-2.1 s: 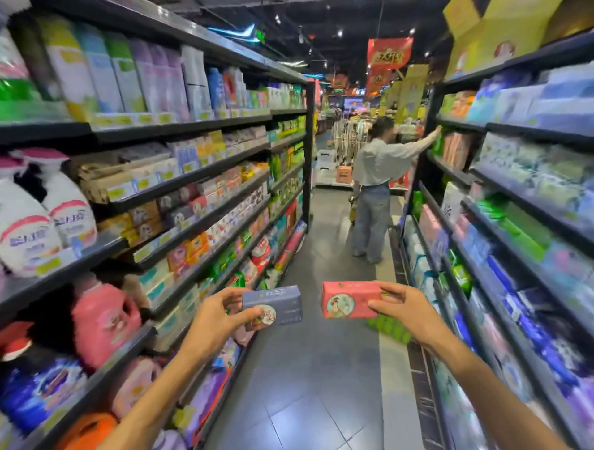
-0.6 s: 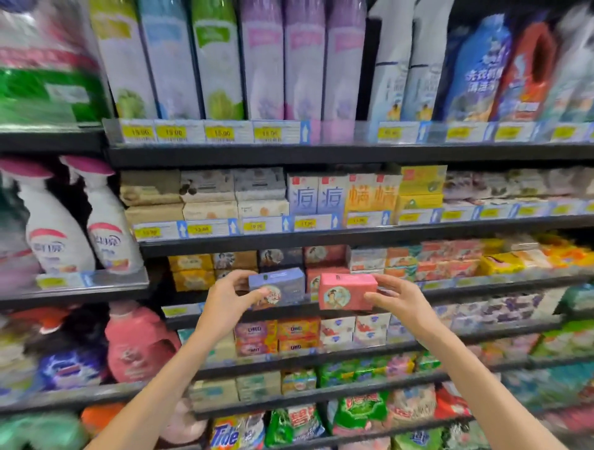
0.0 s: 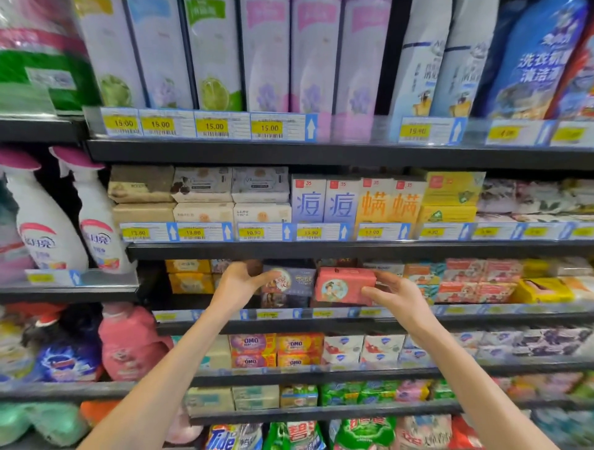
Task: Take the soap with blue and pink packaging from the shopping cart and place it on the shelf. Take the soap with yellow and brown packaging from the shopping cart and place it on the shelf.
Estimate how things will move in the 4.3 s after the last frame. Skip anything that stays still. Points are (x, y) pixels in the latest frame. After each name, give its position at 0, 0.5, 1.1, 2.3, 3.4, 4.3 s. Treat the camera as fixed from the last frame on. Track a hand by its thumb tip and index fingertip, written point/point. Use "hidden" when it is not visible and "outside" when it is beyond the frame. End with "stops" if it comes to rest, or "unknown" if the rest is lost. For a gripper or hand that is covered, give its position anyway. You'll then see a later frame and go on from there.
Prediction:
pink soap box: (345, 286) (340, 287) (335, 277) (340, 279) hidden hidden
left hand: (278, 270)/(267, 266) (273, 279)/(255, 280) (273, 276)/(255, 280) (144, 423)/(128, 398) unknown
right hand: (363, 288)/(368, 270) (357, 290)/(362, 277) (355, 276)/(370, 270) (211, 376)/(210, 351) unknown

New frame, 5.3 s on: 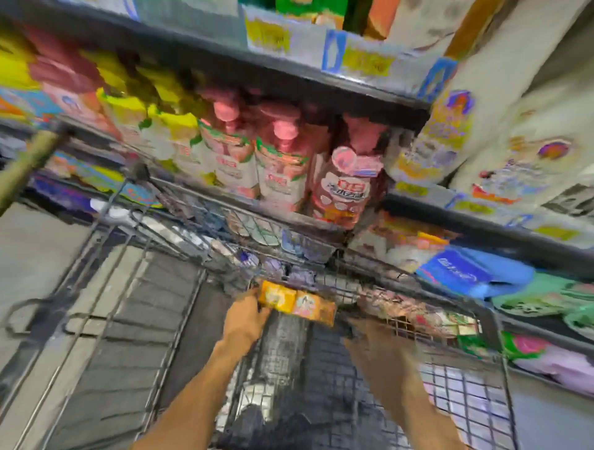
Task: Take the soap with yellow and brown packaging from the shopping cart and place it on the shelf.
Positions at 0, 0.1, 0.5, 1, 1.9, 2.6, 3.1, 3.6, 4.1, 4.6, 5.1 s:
yellow soap bar: (277, 297) (277, 297) (276, 304) (272, 316) (367, 311) hidden hidden hidden hidden hidden hidden
brown soap box: (315, 307) (315, 307) (315, 307) (317, 307) (446, 349) hidden hidden hidden hidden hidden hidden
left hand: (271, 306)/(257, 300) (274, 300)/(256, 297) (279, 306)/(255, 296) (269, 320)/(257, 313) (349, 322)/(346, 294) unknown
right hand: (342, 339)/(349, 327) (330, 338)/(339, 326) (324, 344)/(331, 332) (319, 304)/(333, 313) (467, 375)/(483, 356) unknown

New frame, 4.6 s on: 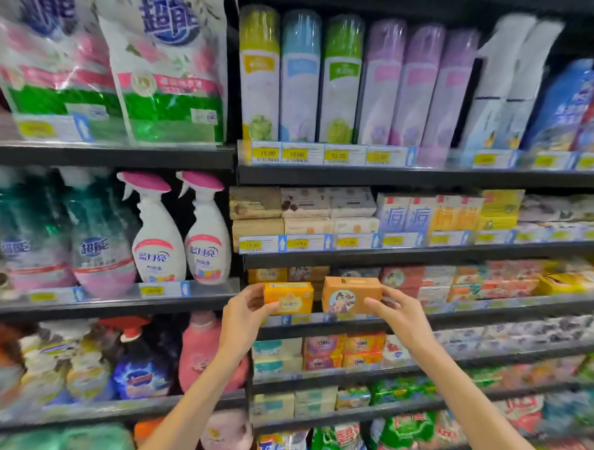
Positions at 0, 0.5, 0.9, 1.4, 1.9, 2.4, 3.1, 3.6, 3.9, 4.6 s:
yellow soap bar: (289, 298) (288, 300) (276, 300) (271, 300) stops
brown soap box: (352, 296) (352, 304) (337, 303) (326, 302) (321, 296) (309, 299) stops
left hand: (279, 304)/(273, 288) (278, 303)/(272, 291) (263, 309)/(256, 298) (259, 302)/(256, 304) (278, 332)/(260, 307) (285, 326)/(278, 303) (282, 328)/(277, 306) (276, 324)/(270, 305) (279, 326)/(270, 303) (278, 330)/(270, 310)
right hand: (367, 301)/(369, 286) (366, 308)/(365, 296) (350, 305)/(351, 296) (338, 304)/(345, 293) (331, 297)/(341, 291) (320, 301)/(330, 290) (298, 322)/(300, 307) (302, 319)/(303, 306) (304, 319)/(303, 308) (298, 323)/(296, 312)

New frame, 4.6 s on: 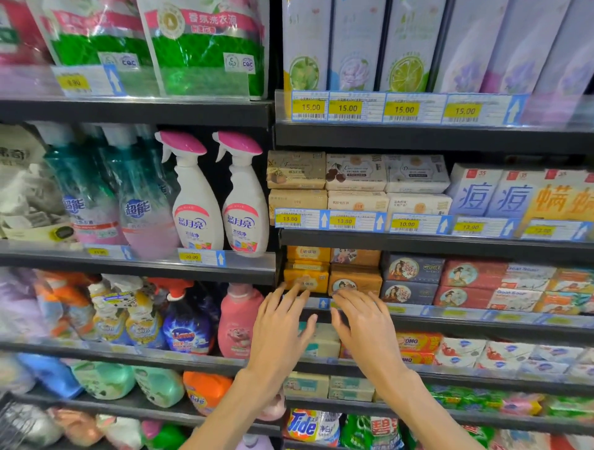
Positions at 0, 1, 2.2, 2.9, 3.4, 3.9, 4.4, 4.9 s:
left hand: (313, 315)/(306, 292) outside outside outside outside outside outside outside
right hand: (335, 311)/(334, 298) outside outside outside outside outside outside outside

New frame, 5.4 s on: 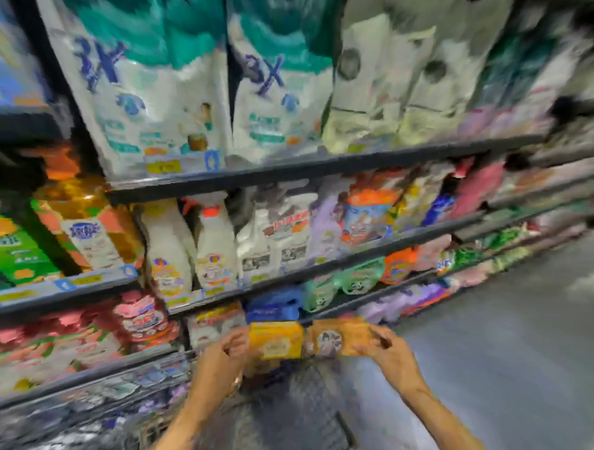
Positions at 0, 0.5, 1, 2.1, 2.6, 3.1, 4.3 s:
yellow soap bar: (276, 341) (584, 285) outside outside (581, 131) (548, 127) (538, 128)
brown soap box: (340, 338) outside outside outside outside outside (588, 132)
left hand: (254, 363)/(251, 342) (584, 293)/(543, 267) outside outside (587, 134)/(579, 125) (554, 128)/(546, 122) (551, 152)/(553, 133)
right hand: (354, 352)/(361, 335) outside outside outside outside outside outside

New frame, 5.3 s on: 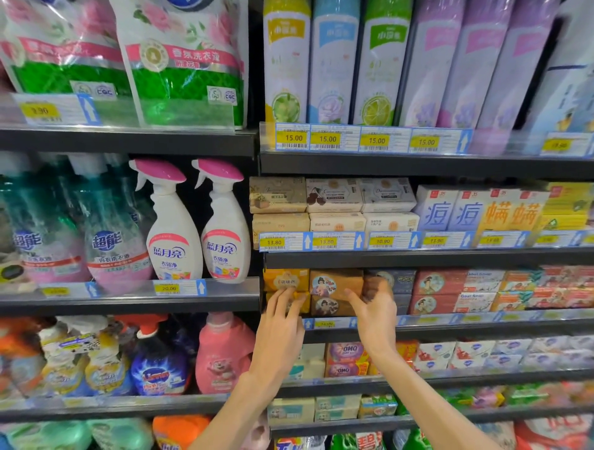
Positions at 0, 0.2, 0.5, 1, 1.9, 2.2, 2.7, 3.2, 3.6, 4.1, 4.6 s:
left hand: (299, 322)/(301, 299) (298, 323)/(302, 300) (311, 324)/(319, 304) (329, 325)/(335, 301) (301, 329)/(297, 308) (299, 328)/(298, 308) (297, 322)/(294, 300) (268, 292)/(269, 270) (269, 281)/(269, 268) (271, 279)/(271, 266) (314, 293)/(313, 278)
right hand: (350, 289)/(363, 281) (350, 287)/(367, 278) (356, 293)/(365, 285) (346, 319)/(348, 297) (310, 328)/(307, 307) (309, 326)/(307, 303) (310, 320)/(306, 299) (317, 291)/(317, 278) (307, 282)/(313, 273) (310, 276)/(308, 265) (349, 290)/(352, 274)

